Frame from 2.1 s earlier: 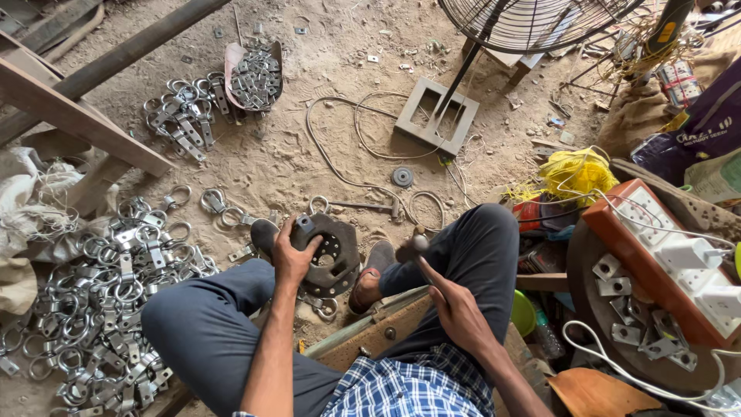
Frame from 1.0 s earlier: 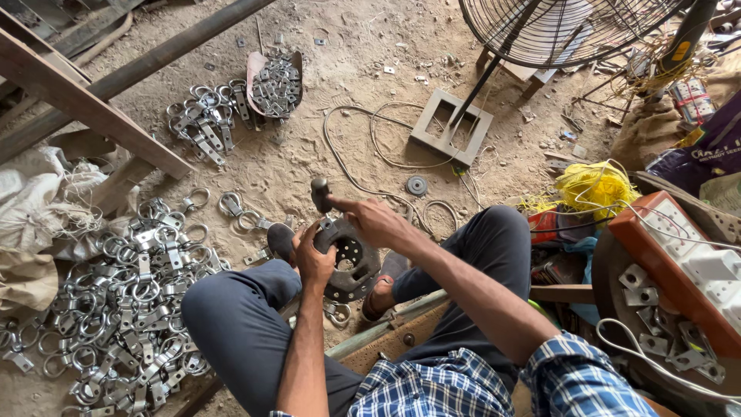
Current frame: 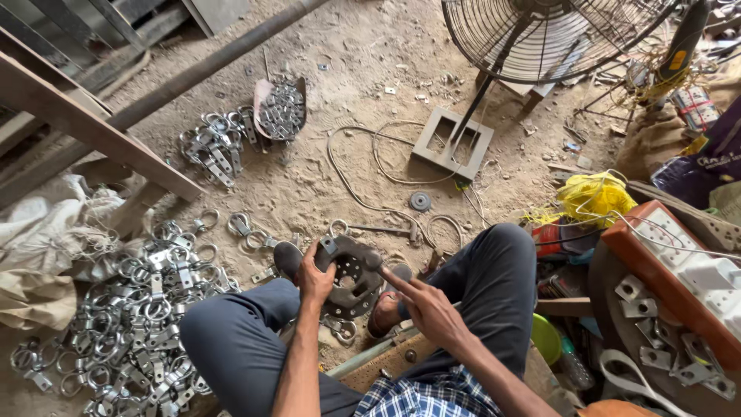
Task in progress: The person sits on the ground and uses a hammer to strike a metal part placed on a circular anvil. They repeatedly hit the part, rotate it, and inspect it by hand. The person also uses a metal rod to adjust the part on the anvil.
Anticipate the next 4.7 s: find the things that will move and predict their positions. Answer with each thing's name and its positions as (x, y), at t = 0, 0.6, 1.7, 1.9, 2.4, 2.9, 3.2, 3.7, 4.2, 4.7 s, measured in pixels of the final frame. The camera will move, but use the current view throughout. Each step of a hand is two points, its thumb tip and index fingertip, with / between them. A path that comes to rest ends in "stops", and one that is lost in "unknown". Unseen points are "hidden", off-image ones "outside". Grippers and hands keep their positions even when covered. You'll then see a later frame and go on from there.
ball-peen hammer: (387, 276) (386, 280) (387, 279) (390, 275) (338, 222) (328, 226) (331, 230) (322, 217) (324, 204) (331, 205)
right hand: (401, 295)/(386, 266) (401, 302)/(386, 271) (398, 300)/(397, 271) (398, 292)/(394, 264) (345, 236)/(330, 213) (337, 235)/(319, 218) (343, 236)/(322, 225) (332, 227)/(315, 218) (339, 213)/(326, 203) (349, 216)/(331, 201)

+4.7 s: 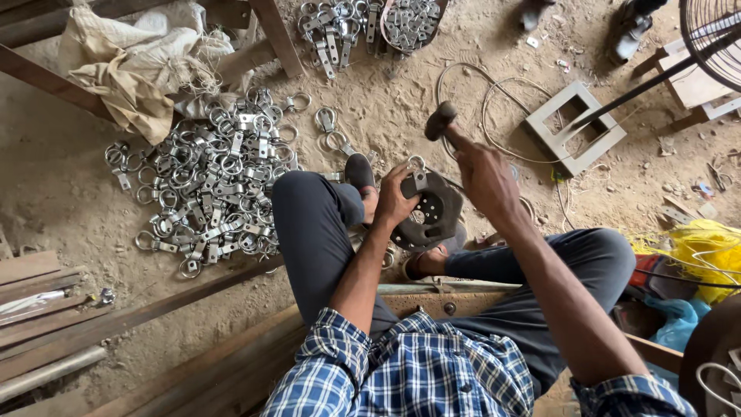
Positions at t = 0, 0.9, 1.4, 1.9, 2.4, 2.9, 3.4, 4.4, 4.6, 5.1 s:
ball-peen hammer: (452, 133) (437, 182) (432, 163) (438, 181) (433, 188) (432, 190) (432, 185) (543, 269) stops
small folded metal bracket with hole: (420, 180) (417, 180) (419, 180) (420, 183) (419, 182) hidden hidden (389, 157) (393, 154) (422, 179)
left hand: (418, 194)/(414, 169) (416, 200)/(410, 169) (415, 197)/(410, 172) (415, 200)/(409, 174) (414, 199)/(410, 174) (413, 194)/(412, 173) (414, 198)/(411, 172) (381, 153)/(382, 151) (392, 149)/(394, 147) (426, 181)/(436, 155)
right hand: (465, 152)/(453, 129) (446, 199)/(435, 174) (442, 178)/(429, 159) (446, 199)/(435, 171) (441, 207)/(433, 180) (440, 208)/(429, 180) (438, 206)/(433, 179) (538, 286)/(547, 262) stops

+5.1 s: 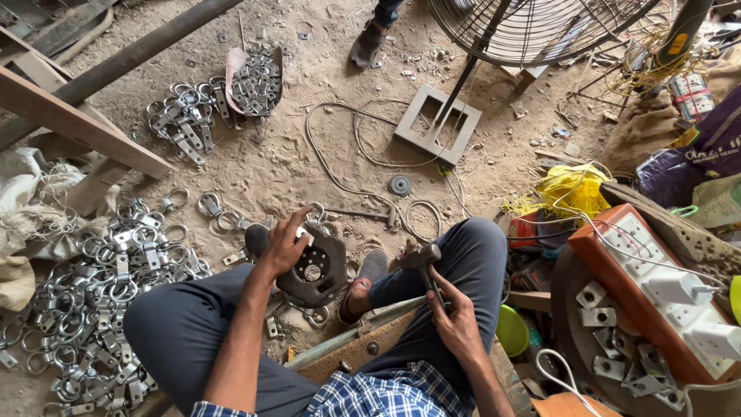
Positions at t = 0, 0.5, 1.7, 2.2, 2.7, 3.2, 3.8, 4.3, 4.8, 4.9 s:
ball-peen hammer: (430, 277) (428, 277) (304, 253) (318, 250) (312, 240) (359, 261) (342, 281) (320, 275) (302, 272) (302, 272)
small folded metal bracket with hole: (303, 235) (305, 240) (308, 239) (309, 237) (309, 235) (305, 234) (247, 249) (283, 299) (297, 302) (301, 304)
left hand: (308, 236)/(308, 208) (311, 259)/(296, 231) (307, 259)/(297, 235) (310, 256)/(297, 230) (308, 258)/(301, 232) (313, 243)/(300, 225) (242, 267)/(254, 231) (285, 310)/(286, 299) (297, 310)/(296, 296) (299, 313)/(298, 299)
right hand: (429, 294)/(432, 267) (424, 293)/(426, 268) (316, 264)/(299, 243) (332, 268)/(319, 247) (322, 258)/(310, 235) (366, 280)/(362, 253) (353, 297)/(342, 276) (326, 291)/(323, 269) (298, 313)/(300, 278) (300, 317)/(304, 279)

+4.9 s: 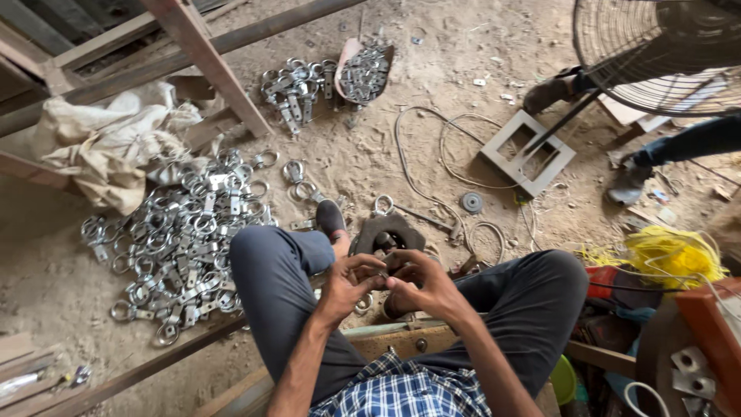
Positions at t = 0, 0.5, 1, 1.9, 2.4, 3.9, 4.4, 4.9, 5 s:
small folded metal bracket with hole: (386, 273) (389, 267) (390, 271) (393, 260) (387, 264) (398, 276) (406, 293) stops
left hand: (381, 282)/(383, 268) (385, 282)/(383, 252) (383, 283)/(386, 264) (389, 283)/(389, 254) (394, 281)/(389, 253) (403, 295)/(399, 264) (408, 307)/(412, 289) stops
right hand: (387, 284)/(391, 252) (389, 290)/(396, 257) (388, 292)/(395, 262) (409, 258)/(404, 258) (405, 271)/(403, 251) (410, 282)/(413, 276) (408, 293)/(411, 283) stops

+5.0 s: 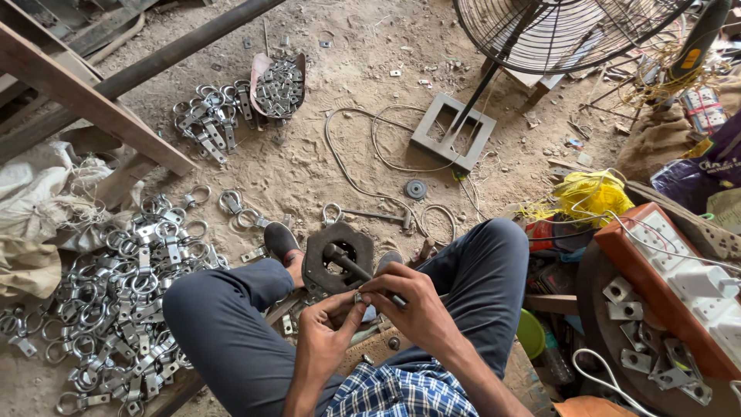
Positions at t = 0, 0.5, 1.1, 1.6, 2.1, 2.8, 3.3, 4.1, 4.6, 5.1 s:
right hand: (366, 300)/(363, 288) (366, 307)/(358, 292) (368, 298)/(363, 284) (368, 308)/(362, 293) (366, 308)/(361, 290) (368, 316)/(362, 300) (366, 311)/(359, 301) (367, 306)/(357, 291) (364, 306)/(362, 295) (378, 295)/(379, 279)

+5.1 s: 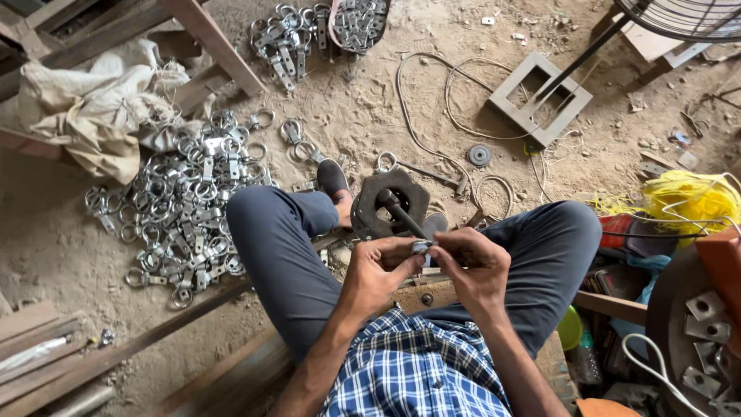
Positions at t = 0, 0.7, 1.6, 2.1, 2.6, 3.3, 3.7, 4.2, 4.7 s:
small folded metal bracket with hole: (421, 247) (416, 254) (421, 257) (421, 257) (413, 254) (413, 265) (415, 263) (417, 261) (418, 257)
left hand: (422, 262)/(424, 243) (422, 266)/(421, 242) (422, 268)/(425, 241) (419, 272)/(421, 245) (415, 267)/(414, 247) (419, 270)/(406, 242) (421, 269)/(409, 248) (419, 268)/(410, 256) (418, 264)/(416, 248)
right hand: (432, 249)/(437, 233) (428, 257)/(421, 244) (420, 257)/(429, 250) (425, 257)/(426, 253) (421, 257)/(418, 245) (417, 262)/(418, 259) (423, 263)/(424, 261) (428, 268)/(422, 257) (429, 260)/(424, 246)

